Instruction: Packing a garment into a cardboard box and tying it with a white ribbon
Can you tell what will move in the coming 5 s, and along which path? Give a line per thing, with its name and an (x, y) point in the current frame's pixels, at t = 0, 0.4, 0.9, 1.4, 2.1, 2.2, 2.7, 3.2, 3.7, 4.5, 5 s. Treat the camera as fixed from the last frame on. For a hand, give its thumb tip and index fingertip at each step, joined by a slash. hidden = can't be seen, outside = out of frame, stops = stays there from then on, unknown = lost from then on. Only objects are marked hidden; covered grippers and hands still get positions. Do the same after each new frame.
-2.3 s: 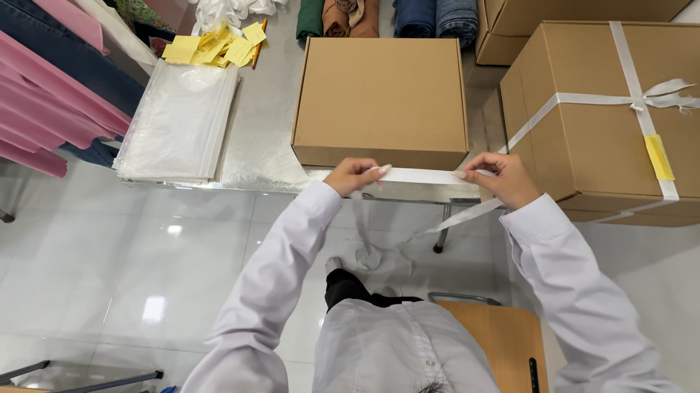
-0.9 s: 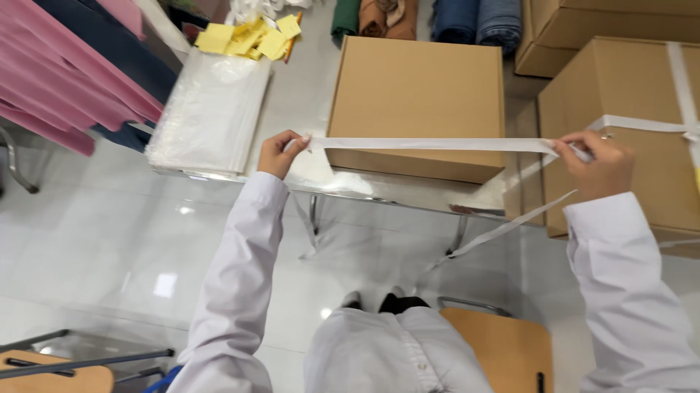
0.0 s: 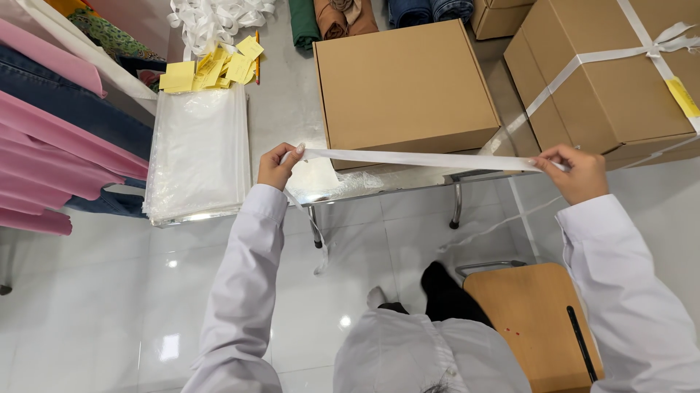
flat cardboard box: (402, 93) (402, 93) (402, 93) (402, 93) (402, 93) (402, 93) (402, 93) (402, 93) (402, 93) (402, 93) (399, 110)
long white ribbon: (418, 159) (418, 159) (429, 134) (414, 118) (398, 103) (396, 102) (397, 108) (396, 114) (395, 119) (398, 126) (399, 130)
left hand: (303, 146)/(300, 159) (308, 156)/(305, 162) (312, 149)/(309, 149) (302, 126)/(302, 122) (304, 116)/(302, 120) (300, 113)/(298, 117) (303, 113)/(302, 122) (308, 123)/(307, 133) (308, 124)/(309, 133) (313, 135)/(312, 142) (313, 147)/(312, 152)
right hand: (534, 158)/(540, 160) (526, 151)/(537, 151) (540, 118)/(552, 116) (520, 97)/(509, 89) (485, 93)/(481, 91) (485, 90)/(482, 92) (481, 93)/(484, 96) (481, 100)/(484, 100) (477, 114)/(478, 113) (480, 125)/(480, 120) (482, 131)/(477, 125)

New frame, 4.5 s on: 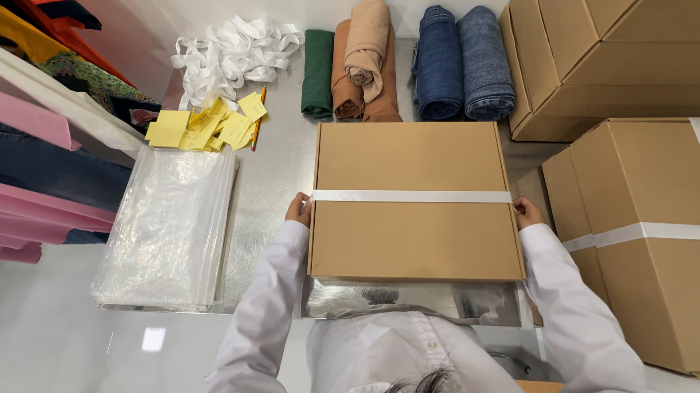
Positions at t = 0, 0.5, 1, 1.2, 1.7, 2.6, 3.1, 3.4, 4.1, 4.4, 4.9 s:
flat cardboard box: (413, 199) (413, 204) (416, 194) (424, 155) (418, 90) (421, 72) stops
long white ribbon: (412, 196) (412, 201) (411, 167) (507, 240) (483, 184) (479, 182) (463, 172) (435, 168) (436, 162) (436, 156) (424, 150)
left hand: (314, 196)/(312, 202) (313, 207)/(311, 211) (304, 196)/(305, 199) (296, 164)/(296, 167) (297, 143)/(300, 147) (303, 137)/(311, 144) (333, 144)/(336, 139) (343, 143)/(348, 139) (348, 143)/(356, 146) (361, 142)/(368, 142) (374, 132)/(382, 133)
right hand: (507, 206)/(508, 200) (509, 216)/(504, 208) (509, 196)/(508, 178) (514, 168)/(518, 149) (492, 148)/(494, 146) (484, 145)/(488, 137) (467, 147)/(469, 142) (435, 148)/(438, 144) (438, 144)/(440, 141) (437, 140)/(439, 136) (428, 134)/(427, 133)

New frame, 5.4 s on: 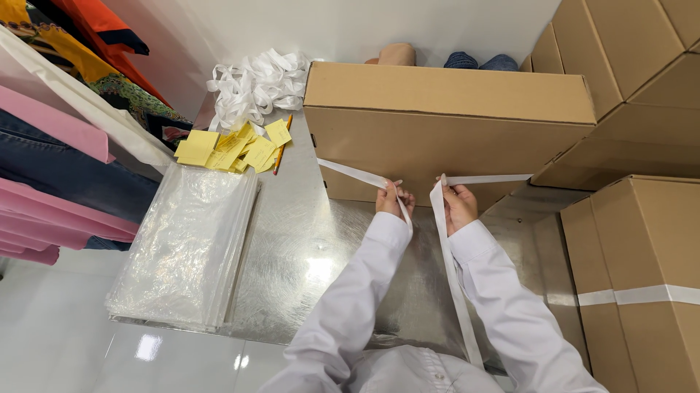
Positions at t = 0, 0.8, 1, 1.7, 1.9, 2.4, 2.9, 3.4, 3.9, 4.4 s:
long white ribbon: (437, 194) (431, 182) (432, 178) (428, 175) (431, 172) (434, 165) (431, 172) (435, 159) (439, 161) (431, 169)
left hand: (387, 178)/(395, 182) (425, 174)/(429, 172) (428, 171)/(430, 170) (429, 172)/(434, 172) (433, 168)/(438, 169) (439, 154)/(442, 156) (431, 153)/(433, 153) (434, 143)/(425, 144) (440, 146)/(431, 150) (440, 162)/(431, 165)
right hand: (443, 180)/(442, 178) (440, 172)/(441, 169) (433, 168)/(436, 167) (433, 165)/(436, 168) (438, 164)/(441, 167) (428, 185)/(441, 168) (428, 218)/(438, 205) (508, 296)/(506, 292) (562, 317)/(573, 291) (450, 211)/(457, 193)

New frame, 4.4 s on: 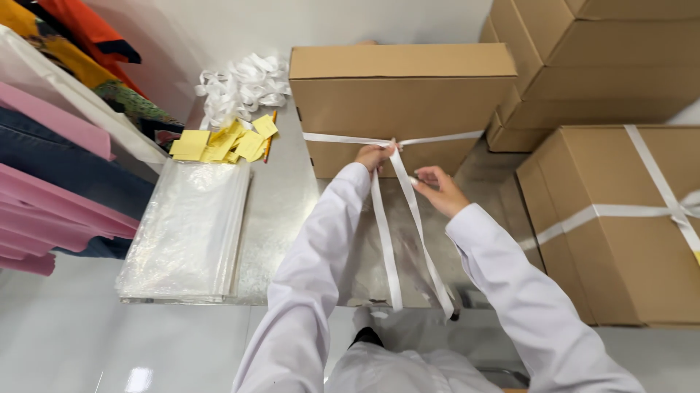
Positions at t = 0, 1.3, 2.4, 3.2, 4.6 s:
long white ribbon: (394, 151) (392, 154) (395, 151) (399, 149) (408, 145)
left hand: (401, 143)/(395, 149) (392, 145)/(382, 154) (405, 178)/(386, 148) (389, 141)/(393, 138) (421, 46)/(424, 52)
right hand: (413, 185)/(418, 170) (403, 153)/(405, 158) (403, 144)/(405, 150) (403, 161)/(402, 163) (403, 177)/(403, 171)

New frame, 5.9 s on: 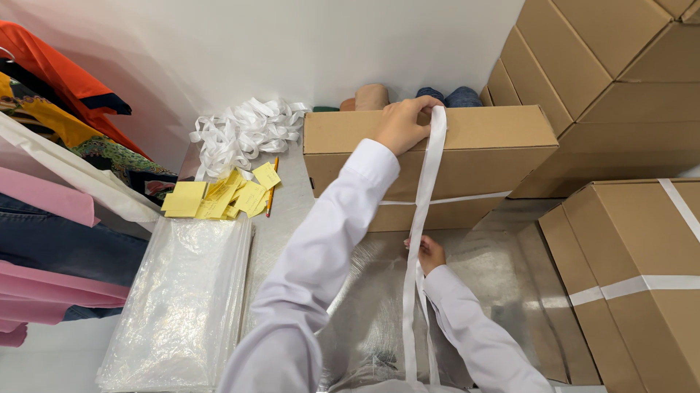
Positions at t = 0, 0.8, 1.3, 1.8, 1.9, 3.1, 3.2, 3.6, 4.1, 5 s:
flat cardboard box: (424, 164) (433, 184) (412, 160) (436, 163) (433, 167) (454, 248) (455, 251) (426, 302) (403, 279) (402, 280)
long white ribbon: (422, 202) (428, 219) (421, 201) (421, 220) (418, 227) (474, 255) (480, 258) (430, 253) (420, 243) (398, 267)
left hand: (437, 127)/(443, 107) (444, 206)/(449, 134) (423, 168)/(408, 103) (369, 224)/(334, 163) (369, 237)/(334, 172) (318, 323)/(302, 236) (321, 333)/(304, 243) (342, 335)/(363, 270) (378, 319)/(388, 299) (375, 334)/(384, 318)
right hand: (414, 242)/(409, 237) (414, 249)/(412, 243) (433, 245)/(426, 238) (491, 219)/(482, 221) (487, 220)/(478, 219) (471, 223)/(470, 211) (473, 221)/(473, 210) (456, 202)/(461, 192) (435, 183)/(442, 179) (414, 220)/(418, 216)

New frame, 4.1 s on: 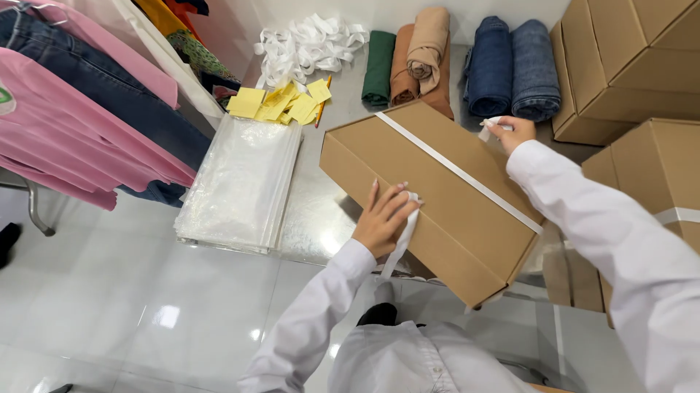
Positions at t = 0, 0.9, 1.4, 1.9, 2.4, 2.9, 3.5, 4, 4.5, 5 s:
long white ribbon: (457, 171) (431, 195) (425, 201) (436, 197) (429, 192) (431, 191) (442, 191) (439, 190) (432, 197) (431, 198)
left hand: (407, 222)/(420, 202) (400, 244)/(410, 231) (428, 213)/(432, 206) (450, 171)/(450, 168) (438, 166)/(440, 163) (461, 143)/(459, 140) (507, 134)/(504, 140) (360, 64)/(365, 63) (427, 197)/(420, 193) (430, 190)/(428, 187)
right hand: (483, 123)/(491, 120) (454, 156)/(459, 154) (465, 162)/(472, 165) (458, 178)/(460, 176) (442, 181)/(450, 171) (443, 177)/(450, 172) (450, 182)/(454, 177) (448, 181)/(451, 175) (445, 181)/(449, 177) (443, 182)/(447, 179)

